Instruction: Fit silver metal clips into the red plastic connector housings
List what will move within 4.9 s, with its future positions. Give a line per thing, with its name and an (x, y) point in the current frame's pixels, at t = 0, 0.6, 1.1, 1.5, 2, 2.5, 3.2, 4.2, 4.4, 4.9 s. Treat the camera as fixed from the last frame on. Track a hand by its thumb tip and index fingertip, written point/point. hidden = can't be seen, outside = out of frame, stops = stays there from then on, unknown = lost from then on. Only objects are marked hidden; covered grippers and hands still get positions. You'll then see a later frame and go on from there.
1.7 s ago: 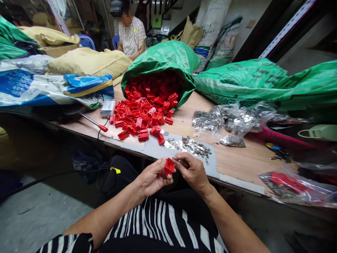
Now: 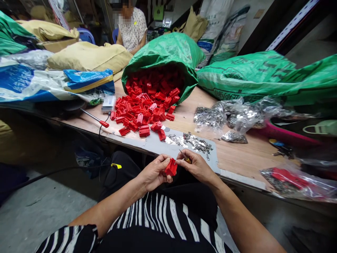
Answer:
red plastic connector housing: (171, 168) (172, 167) (171, 170) (172, 161) (172, 165) (173, 168) (168, 160) (163, 155) (163, 156) (165, 157)
small yellow-handled screwdriver: (186, 158) (186, 158) (182, 161) (186, 157) (185, 160) (186, 164) (193, 150) (194, 145) (195, 145) (185, 156)
left hand: (170, 158)/(171, 160) (171, 157)/(172, 160) (173, 160)/(170, 164) (178, 170)/(174, 153) (174, 169)/(176, 160) (176, 173)/(178, 164) (169, 164)/(168, 156) (158, 151)/(163, 153) (158, 152)/(163, 154) (168, 161)/(166, 146)
right hand: (176, 160)/(179, 162) (177, 159)/(180, 163) (173, 164)/(179, 164) (177, 158)/(182, 157) (177, 163)/(181, 161) (179, 166)/(180, 165) (185, 150)/(186, 150) (192, 145)/(190, 145) (191, 146)/(189, 146) (174, 158)/(176, 156)

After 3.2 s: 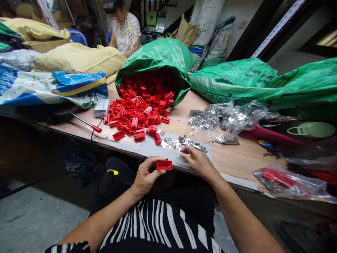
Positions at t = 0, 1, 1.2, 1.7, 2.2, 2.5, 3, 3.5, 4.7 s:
red plastic connector housing: (164, 165) (159, 160) (159, 161) (161, 162) (163, 164) (163, 164) (157, 154) stops
small yellow-handled screwdriver: (189, 154) (189, 148) (190, 148) (181, 160) (179, 162) (178, 165) (172, 158) (171, 158) (165, 159)
left hand: (165, 170)/(164, 161) (154, 156)/(158, 158) (153, 157)/(159, 159) (164, 166)/(162, 151) (165, 167)/(165, 152) (165, 166)/(163, 154) (160, 159)/(161, 150) stops
right hand: (181, 154)/(181, 154) (187, 149)/(185, 149) (187, 149)/(185, 149) (171, 163)/(172, 160) (170, 161)/(170, 161) (169, 166)/(170, 163) (172, 159)/(167, 153) (170, 158)/(166, 157) (167, 160)/(163, 159)

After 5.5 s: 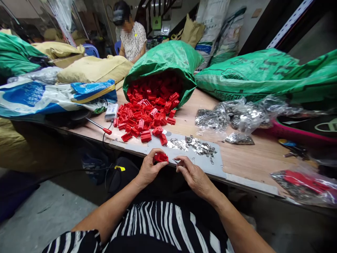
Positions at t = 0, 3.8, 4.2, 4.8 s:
small yellow-handled screwdriver: (179, 162) hidden hidden (182, 180)
left hand: (168, 162)/(165, 153) (142, 160)/(142, 159) (144, 172)/(146, 168) (168, 144)/(164, 139)

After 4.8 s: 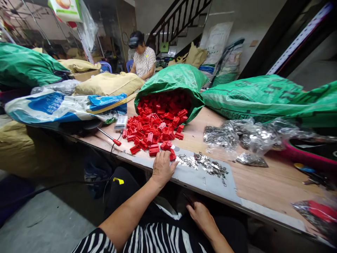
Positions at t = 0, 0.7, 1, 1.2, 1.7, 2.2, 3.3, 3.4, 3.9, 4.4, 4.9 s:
red plastic connector housing: (166, 145) (170, 168) (171, 175) (172, 177) (174, 177) (170, 177) (179, 187) (179, 187) (180, 188) (180, 189) (181, 193)
small yellow-handled screwdriver: (189, 201) (206, 193) (205, 170) (201, 166) (201, 162) (206, 163) (193, 183) (193, 184) (192, 185) (193, 185) (195, 184)
left hand: (176, 160)/(172, 154) (167, 166)/(168, 166) (166, 169)/(171, 169) (165, 168)/(171, 170) (174, 173)/(173, 171) (175, 172)/(173, 169) (179, 177)/(185, 182) (180, 177)/(185, 185) (179, 179)/(184, 185) (179, 180)/(184, 184) (183, 183)/(186, 185)
right hand: (189, 203)/(185, 201) (198, 191)/(194, 192) (201, 169)/(198, 168) (197, 165)/(194, 162) (197, 162)/(196, 161) (202, 162)/(200, 161) (190, 184)/(186, 183) (190, 185)/(186, 185) (191, 187)/(186, 187) (191, 187)/(185, 186) (186, 188)/(193, 188)

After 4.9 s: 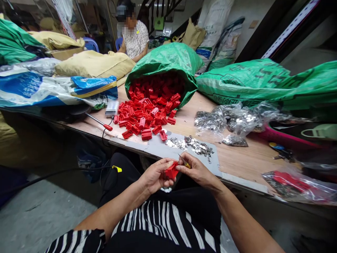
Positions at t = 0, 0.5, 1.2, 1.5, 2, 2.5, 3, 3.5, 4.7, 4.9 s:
red plastic connector housing: (172, 171) (173, 165) (166, 157) (166, 157) (167, 158) (169, 158) (170, 157) (163, 150) stops
small yellow-handled screwdriver: (184, 162) (187, 166) (191, 148) (189, 153) (177, 162) (185, 160) (181, 158) (177, 156) (173, 156) (172, 157)
left hand: (173, 161)/(176, 163) (181, 171)/(179, 163) (170, 156)/(168, 150) (167, 153)/(166, 146) (169, 155)/(168, 148) (171, 157)/(170, 147) (173, 162)/(169, 150) (166, 156)/(168, 145) stops
right hand: (176, 165)/(182, 165) (179, 166)/(183, 168) (188, 149)/(188, 151) (182, 152)/(181, 153) (176, 163)/(172, 165) (176, 164)/(177, 160) (173, 165)/(176, 159) (175, 157)/(171, 155) (171, 157)/(168, 158) (173, 156)/(171, 158)

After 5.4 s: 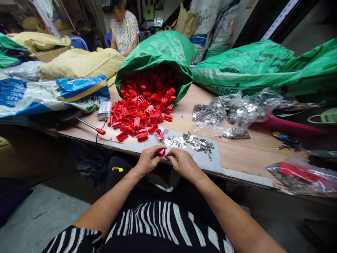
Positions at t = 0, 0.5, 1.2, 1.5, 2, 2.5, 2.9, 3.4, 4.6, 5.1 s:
red plastic connector housing: (161, 152) (162, 153) (159, 159) (159, 160) (161, 163) (159, 167) hidden hidden hidden hidden
red plastic connector housing: (160, 134) (160, 134) (160, 134) (160, 134) (160, 134) (160, 134) (159, 134) (154, 157) (159, 162) (160, 163)
small yellow-handled screwdriver: (169, 157) (169, 156) (171, 159) (169, 161) hidden hidden hidden hidden (182, 156) (173, 165)
left hand: (163, 157)/(167, 148) (163, 158)/(167, 148) (157, 151)/(156, 155) (155, 152)/(160, 154) (157, 154)/(163, 157) (157, 160)/(157, 164) (155, 166)/(157, 164) (155, 160)/(159, 157) (160, 162)/(157, 151) (161, 165)/(160, 151)
right hand: (170, 157)/(168, 158) (168, 157)/(166, 159) (169, 160)/(164, 150) (165, 163)/(159, 155) (169, 160)/(161, 159) (160, 170)/(160, 164) (162, 146)/(159, 135) (160, 163)/(157, 164) (175, 158)/(174, 158) (169, 167)/(167, 168)

